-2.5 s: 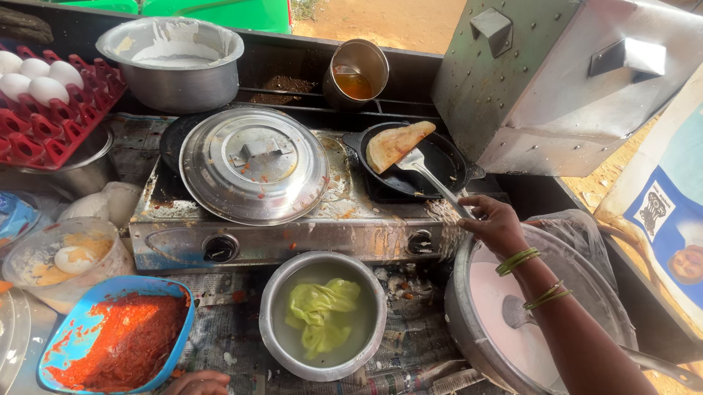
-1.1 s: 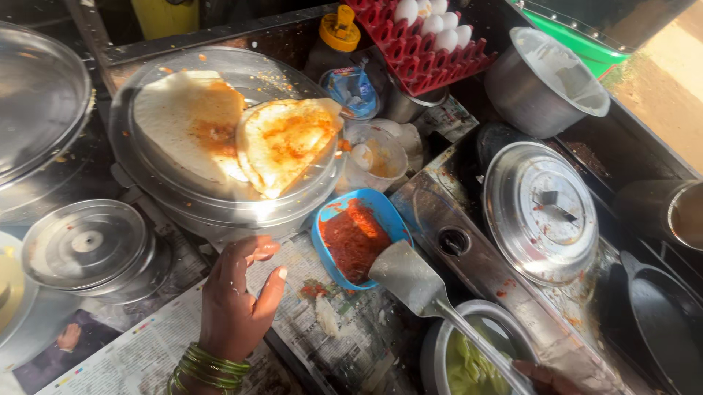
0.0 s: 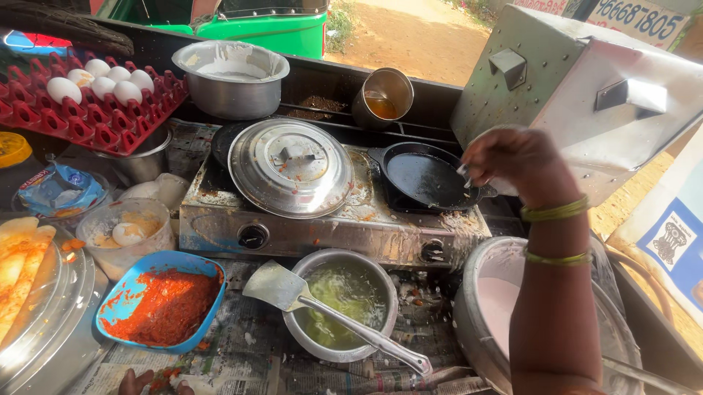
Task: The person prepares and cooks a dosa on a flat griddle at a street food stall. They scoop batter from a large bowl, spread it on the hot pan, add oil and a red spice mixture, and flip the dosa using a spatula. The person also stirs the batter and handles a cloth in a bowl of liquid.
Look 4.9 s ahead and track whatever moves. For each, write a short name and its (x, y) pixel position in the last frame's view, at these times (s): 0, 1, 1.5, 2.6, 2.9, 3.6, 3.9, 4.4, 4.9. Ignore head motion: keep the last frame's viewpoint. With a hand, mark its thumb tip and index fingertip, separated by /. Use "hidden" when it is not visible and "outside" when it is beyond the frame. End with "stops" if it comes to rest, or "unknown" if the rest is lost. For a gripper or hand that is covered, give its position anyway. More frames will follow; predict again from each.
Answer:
steel batter ladle: (632, 372) (599, 355) (613, 387) (604, 370) outside (558, 357) (615, 308) (540, 176) (474, 202)
left hand: (185, 379)/(129, 371) (181, 390)/(137, 371) (187, 384)/(160, 387) outside/(481, 322) outside/(467, 316) outside/(511, 375) outside/(476, 380) outside outside/(220, 394)
right hand: (480, 156)/(476, 156) (631, 338)/(627, 344) (645, 364)/(647, 364) (612, 354)/(603, 359) outside/(595, 384) (590, 382)/(570, 360) (661, 329)/(633, 307) (545, 183)/(535, 175) (480, 214)/(475, 201)

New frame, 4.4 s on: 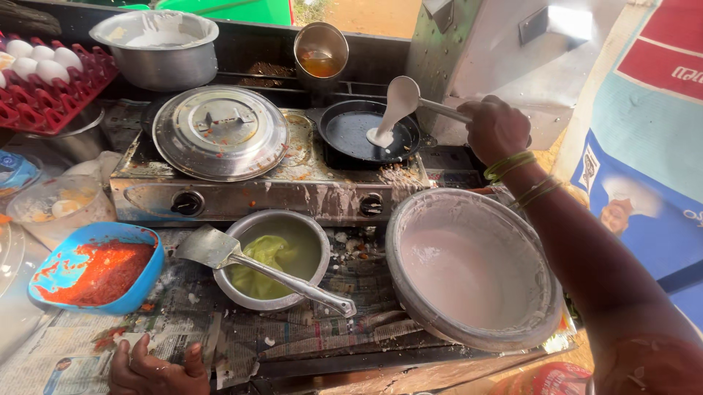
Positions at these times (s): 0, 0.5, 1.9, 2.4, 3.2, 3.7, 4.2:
steel spatula: (258, 266) (258, 266) (258, 266) (258, 266) (213, 244) (155, 267) (141, 270)
steel batter ladle: (442, 110) (409, 150) (415, 163) (505, 224) (504, 306) stops
right hand: (468, 123)/(459, 115) (424, 164)/(421, 153) (438, 182)/(433, 168) (535, 240)/(527, 219) (272, 281)/(264, 258) (197, 292)/(188, 268) (197, 319)/(195, 291)

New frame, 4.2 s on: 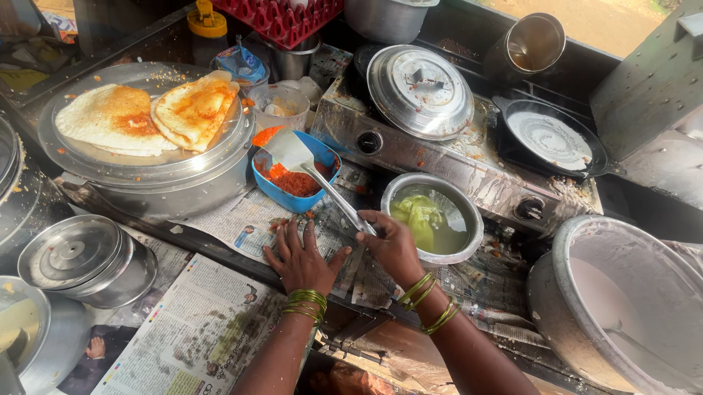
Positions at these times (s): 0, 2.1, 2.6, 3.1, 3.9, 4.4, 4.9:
steel spatula: (319, 179) (591, 68) (669, 83) (684, 84) (685, 170) (487, 196) (446, 221)
right hand: (358, 236)/(360, 213) (640, 102)/(632, 90) outside outside outside (522, 266)/(520, 244) (433, 99)/(428, 72)

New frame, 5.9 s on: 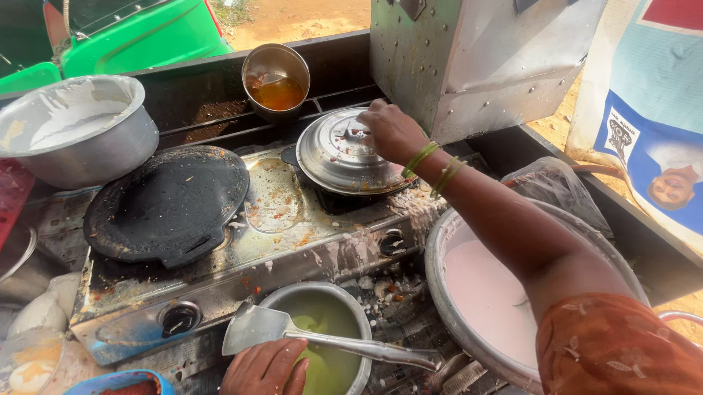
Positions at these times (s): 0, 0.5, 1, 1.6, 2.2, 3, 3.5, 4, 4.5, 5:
steel spatula: (324, 340) (292, 312) (302, 332) stops
steel batter ladle: (568, 303) (568, 303) (531, 287) (521, 261) (527, 254) (513, 253) (498, 259) (491, 255) (487, 259) (492, 255)
large metal bowl of pinkish batter: (527, 294) (527, 294) (527, 294) (528, 292) (522, 290) (527, 292) (526, 288) (543, 293) (538, 292) (535, 292)
left hand: (299, 364)/(296, 343) outside/(337, 360) outside (481, 328)/(455, 303) (465, 339)/(435, 309) (531, 348)/(466, 311) (529, 348)/(459, 310) (530, 348)/(461, 311) (515, 344)/(450, 312) (510, 340)/(454, 311)
right hand: (365, 135)/(359, 124) (370, 346)/(348, 300) (546, 310)/(548, 295) (551, 263)/(556, 271) (582, 268)/(561, 261) (544, 261)/(530, 260) (532, 269)/(514, 266) (528, 263)/(512, 260) (523, 268)/(507, 265) (531, 261)/(509, 263)

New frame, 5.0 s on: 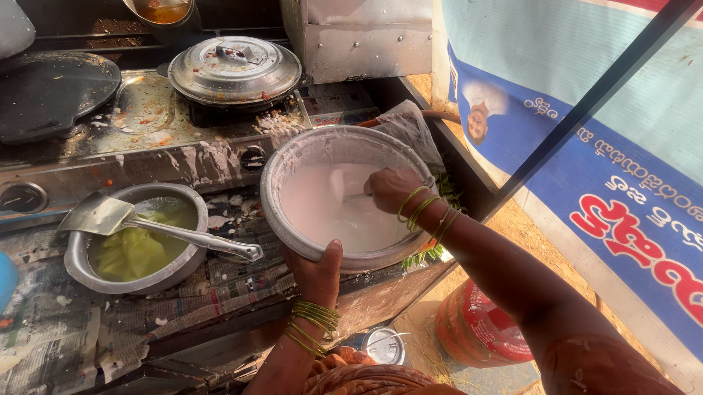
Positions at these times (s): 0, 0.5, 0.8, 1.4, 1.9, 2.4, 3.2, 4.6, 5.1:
steel batter ladle: (365, 192) (368, 192) (415, 214) (413, 201) (351, 207) (357, 185) (350, 201) (360, 202) (356, 194)
left hand: (337, 244)/(299, 221) (345, 245)/(307, 222) (347, 244)/(306, 221) (348, 251)/(297, 222) (349, 252)/(293, 219) (349, 253)/(293, 219) (348, 249)/(299, 220) (338, 249)/(300, 223) (334, 252)/(290, 217)
right hand: (384, 192)/(370, 195) (383, 192)/(378, 191) (435, 211)/(427, 207) (427, 186)/(435, 191) (376, 222)/(371, 204) (389, 203)/(393, 200) (374, 212)/(377, 205) (380, 213)/(382, 208) (369, 214)/(379, 208)

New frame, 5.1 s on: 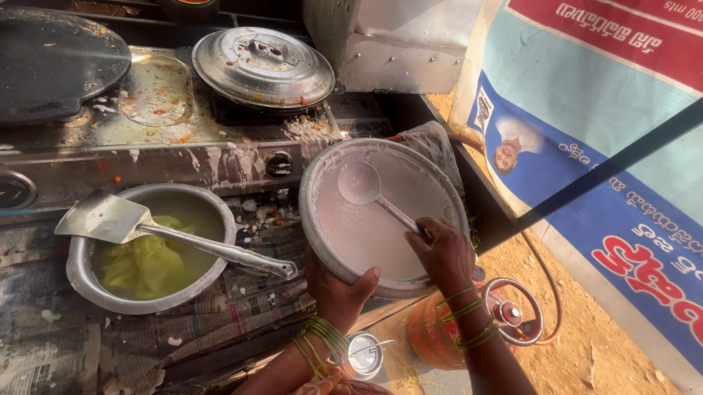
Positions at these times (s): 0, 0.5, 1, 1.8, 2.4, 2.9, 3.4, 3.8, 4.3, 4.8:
steel batter ladle: (397, 213) (398, 223) (389, 230) (391, 240) (392, 242) (402, 249) stops
large metal bowl of pinkish batter: (384, 217) (379, 214) (376, 212) (370, 216) (375, 217) (387, 219) (383, 218) (383, 219) (379, 213) (388, 214)
left hand: (377, 274)/(327, 234) (375, 273)/(318, 235) (366, 272)/(317, 231) (364, 279)/(329, 252) (370, 280)/(328, 255) (382, 280)/(345, 249) (383, 281)/(337, 245) (376, 277)/(335, 239) (379, 276)/(332, 240) (379, 278)/(338, 243)
right hand: (409, 234)/(418, 228) (407, 238)/(415, 231) (409, 241)/(415, 234) (407, 245)/(411, 239) (407, 242)/(410, 239) (414, 235)/(415, 231) (414, 228)/(416, 226) (414, 229)/(418, 226) (413, 225)/(414, 222) (411, 220)/(413, 210)

